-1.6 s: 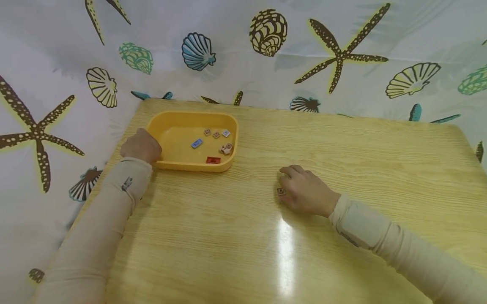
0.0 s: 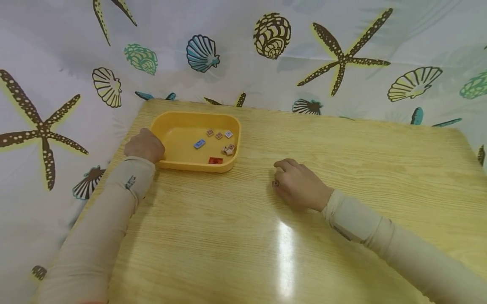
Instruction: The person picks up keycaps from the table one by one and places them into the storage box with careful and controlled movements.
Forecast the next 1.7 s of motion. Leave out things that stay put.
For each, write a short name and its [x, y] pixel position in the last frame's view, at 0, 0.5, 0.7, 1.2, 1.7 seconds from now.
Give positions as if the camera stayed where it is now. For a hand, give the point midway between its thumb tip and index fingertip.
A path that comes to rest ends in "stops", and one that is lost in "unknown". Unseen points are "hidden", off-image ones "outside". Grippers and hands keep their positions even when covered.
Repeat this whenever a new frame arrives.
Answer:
small brown patterned keycap: [275, 184] [237, 153] [223, 149] [214, 146] hidden
right hand: [277, 184] [240, 158] [226, 154] [219, 151] [229, 151]

